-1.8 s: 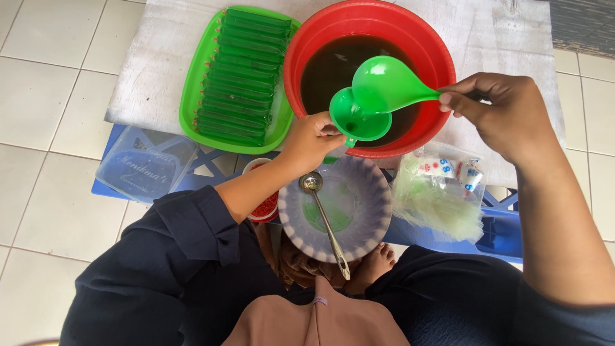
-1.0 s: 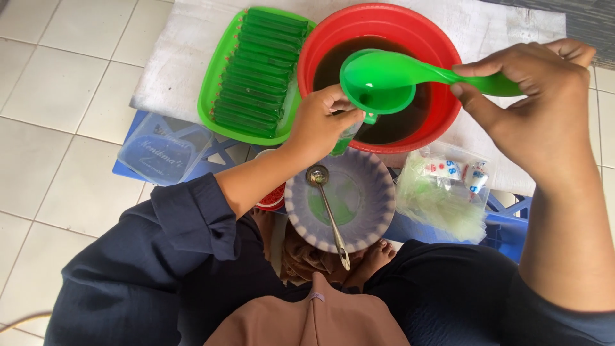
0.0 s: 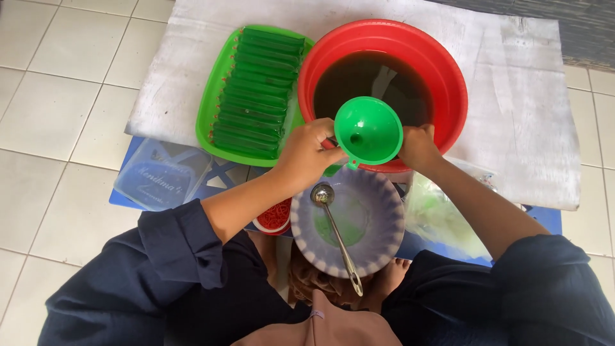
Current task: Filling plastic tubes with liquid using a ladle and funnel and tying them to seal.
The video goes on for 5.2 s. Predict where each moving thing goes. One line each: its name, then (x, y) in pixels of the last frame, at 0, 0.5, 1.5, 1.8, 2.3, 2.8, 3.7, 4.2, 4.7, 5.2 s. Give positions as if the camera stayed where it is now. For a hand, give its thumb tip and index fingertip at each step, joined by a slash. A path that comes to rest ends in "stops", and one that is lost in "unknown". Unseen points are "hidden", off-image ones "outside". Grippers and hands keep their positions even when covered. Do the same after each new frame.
green plastic ladle: (408, 102) (393, 137) (406, 100) (402, 98) (410, 85) (391, 134) (393, 95) (405, 92) (400, 95) (396, 99)
green plastic funnel: (367, 131) (364, 129) (377, 132) (373, 126) (365, 120) (365, 123) (365, 131) (367, 121) (367, 121) (365, 113)
clear plastic tube: (333, 168) (340, 161) (348, 165) (351, 162) (345, 159) (344, 161) (343, 165) (345, 159) (344, 157) (342, 155)
left hand: (355, 147)/(350, 145) (355, 145)/(350, 144) (363, 149)/(368, 142) (360, 142)/(363, 141) (351, 141)/(358, 137) (353, 140)/(357, 136) (353, 147)/(357, 142) (355, 140)/(361, 133) (356, 134)/(360, 129) (351, 132)/(356, 127)
right hand: (395, 142)/(401, 145) (396, 137)/(394, 137) (460, 109)/(456, 103) (454, 111)/(451, 99) (449, 95)/(455, 90) (397, 137)/(398, 135) (430, 103)/(425, 103) (455, 98)/(448, 100) (447, 105)/(441, 95) (438, 110)/(436, 102)

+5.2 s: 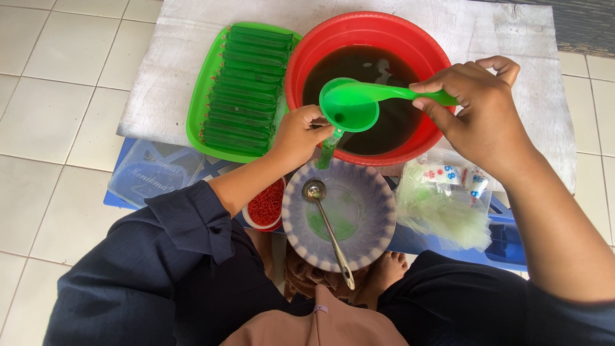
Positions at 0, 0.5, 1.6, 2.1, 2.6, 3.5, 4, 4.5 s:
green plastic ladle: (375, 92) (381, 103) (391, 73) (388, 77) (380, 80) (376, 119) (363, 139) (386, 81)
left hand: (336, 127)/(340, 122) (334, 128)/(337, 119) (332, 128)/(336, 123) (335, 126)/(340, 121) (333, 124)/(338, 119) (330, 124)/(331, 114) stops
right hand: (417, 102)/(413, 93) (397, 111)/(399, 107) (431, 81)/(428, 83) (436, 86)/(434, 84) (424, 93)/(423, 83) (395, 121)/(396, 119) (388, 134)/(386, 137) (425, 91)/(422, 91)

